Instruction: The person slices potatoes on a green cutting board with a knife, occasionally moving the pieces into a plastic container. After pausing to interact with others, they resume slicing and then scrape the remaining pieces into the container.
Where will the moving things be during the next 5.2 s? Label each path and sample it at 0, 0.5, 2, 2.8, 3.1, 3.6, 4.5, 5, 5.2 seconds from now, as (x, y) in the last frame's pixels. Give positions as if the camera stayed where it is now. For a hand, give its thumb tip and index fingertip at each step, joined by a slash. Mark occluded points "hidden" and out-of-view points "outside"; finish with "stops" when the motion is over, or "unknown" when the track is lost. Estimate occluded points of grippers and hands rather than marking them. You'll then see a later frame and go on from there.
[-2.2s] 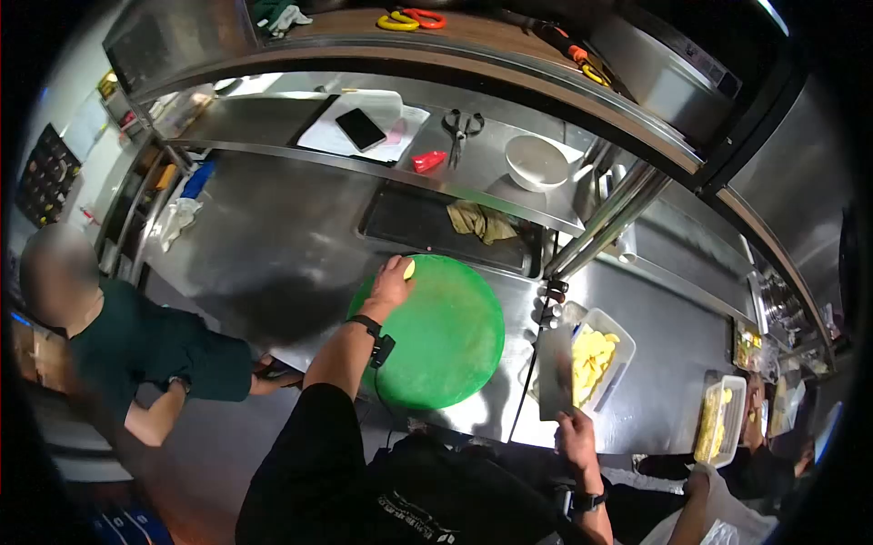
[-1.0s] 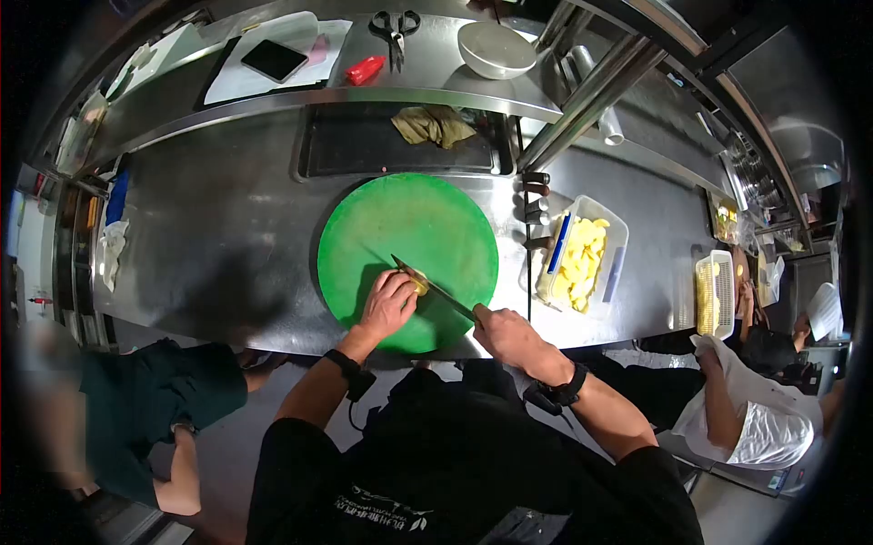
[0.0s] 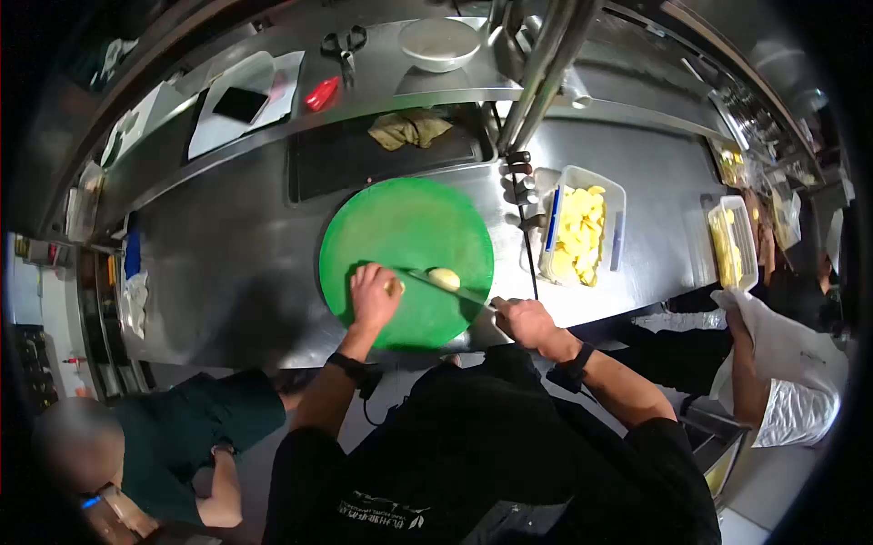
steel cleaver: (449, 286) (463, 310) (426, 275) (418, 273) (417, 273) (412, 271) (408, 274) stops
left hand: (397, 281)/(390, 275) (430, 275)/(431, 266) (416, 294)/(411, 284) (414, 294)/(408, 286) (413, 293)/(408, 285) (412, 294)/(409, 289) stops
right hand: (503, 319)/(493, 299) (514, 339)/(497, 311) (464, 313)/(468, 304) (456, 313)/(462, 304) (453, 312)/(457, 304) (452, 314)/(457, 306) (447, 316)/(451, 308) stops

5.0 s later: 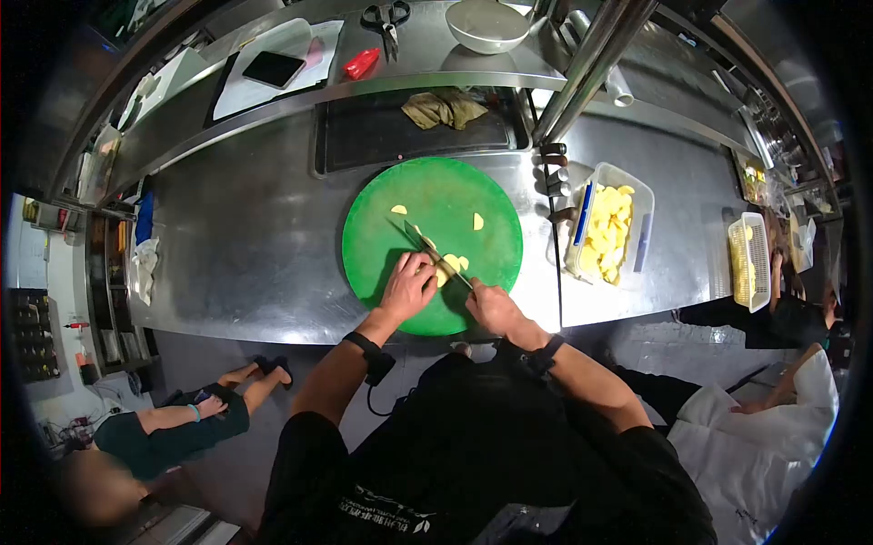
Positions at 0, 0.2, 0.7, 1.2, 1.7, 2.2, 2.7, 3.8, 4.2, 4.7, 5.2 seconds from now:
steel cleaver: (436, 253) (437, 255) (434, 256) (434, 255) (433, 257) (435, 260) (434, 252) (427, 259) (434, 248) (479, 263) (520, 248)
small peeled potato: (442, 270) (443, 268) (446, 267) (444, 262) (442, 262) (443, 260) (441, 258) (441, 261) (442, 260) (439, 245) (446, 252)
left hand: (436, 278)/(433, 271) (436, 280)/(432, 274) (435, 280)/(433, 274) (433, 283)/(431, 277) (432, 282)/(431, 277) (432, 283)/(431, 277) (431, 284)/(428, 279) (423, 279)/(421, 275) (413, 282)/(413, 272) (473, 295)/(478, 246) (441, 251)/(432, 210)
right hand: (469, 298)/(474, 291) (474, 302)/(478, 290) (468, 300)/(472, 291) (474, 303)/(477, 291) (471, 303)/(476, 293) (469, 304)/(473, 296) (468, 298)/(472, 288) (457, 301)/(461, 291) (472, 296)/(478, 283) (520, 287)/(515, 275) (538, 285)/(537, 297)

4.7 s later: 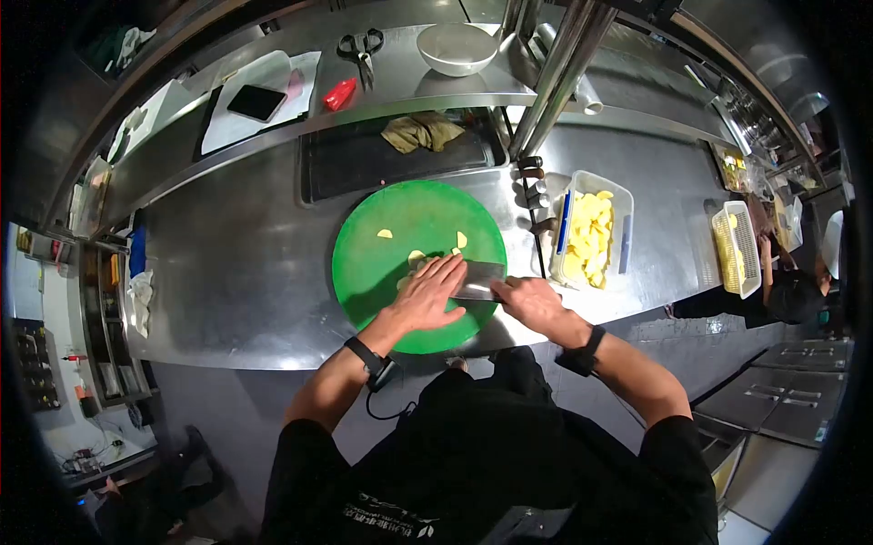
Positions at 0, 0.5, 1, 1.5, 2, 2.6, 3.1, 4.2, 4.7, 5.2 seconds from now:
steel cleaver: (464, 279) (504, 262) (424, 277) (599, 242) (698, 270) (741, 248) (754, 321) (716, 317) (631, 335) (517, 308)
small peeled potato: (424, 266) (432, 272) (422, 269) (596, 227) (642, 224) hidden hidden hidden hidden hidden
large peeled potato: hidden hidden hidden (728, 223) (728, 223) (728, 223) (725, 221) (654, 307) (469, 296) (426, 309)
left hand: (461, 310)/(462, 263) (427, 271)/(416, 232) (434, 276)/(424, 254) (602, 229)/(600, 209) (645, 227)/(637, 209) (689, 225)/(687, 213) (727, 231)/(730, 225) (665, 319)/(655, 296) (478, 313)/(479, 286) (437, 322)/(423, 292)
right hand: (505, 299)/(499, 288) (524, 296)/(524, 308) (444, 320)/(439, 327) (594, 287)/(585, 293) (695, 300)/(692, 312) (743, 278)/(737, 279) (758, 340)/(758, 348) (723, 345)/(723, 351) (651, 367)/(656, 373) (554, 345)/(563, 344)

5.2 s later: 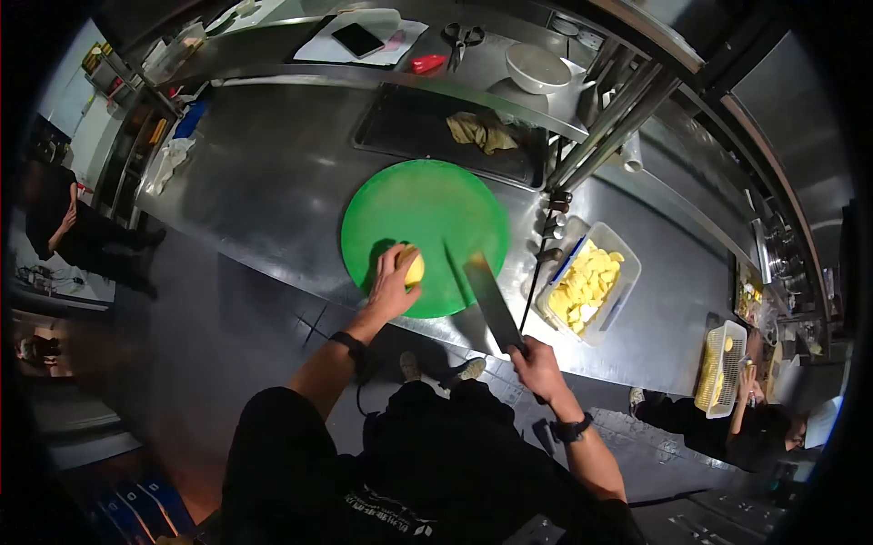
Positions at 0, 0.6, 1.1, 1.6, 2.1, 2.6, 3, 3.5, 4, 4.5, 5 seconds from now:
steel cleaver: (491, 301) (449, 259) (419, 254) (415, 251) (430, 254) (476, 279) (464, 312) (504, 309) (462, 266) (436, 250) (433, 250)
large peeled potato: (412, 268) (415, 261) (417, 260) (416, 258) (421, 262) (458, 274) (405, 263) (405, 227) (415, 256) stops
left hand: (416, 285)/(417, 251) (414, 271)/(412, 257) (411, 272)/(413, 259) (411, 273)/(414, 260) (408, 276)/(410, 254) (457, 290)/(469, 269) (423, 247)/(417, 227) (415, 242)/(406, 223) (419, 275)/(414, 253) stops
right hand: (510, 350)/(518, 355) (476, 306)/(483, 301) (439, 305)/(449, 299) (433, 295)/(438, 290) (457, 296)/(463, 290) (493, 315)/(478, 284) (508, 344)/(499, 328) (531, 362)/(534, 344) (481, 310)/(487, 303) (457, 295)/(465, 290) (456, 292)/(464, 290)

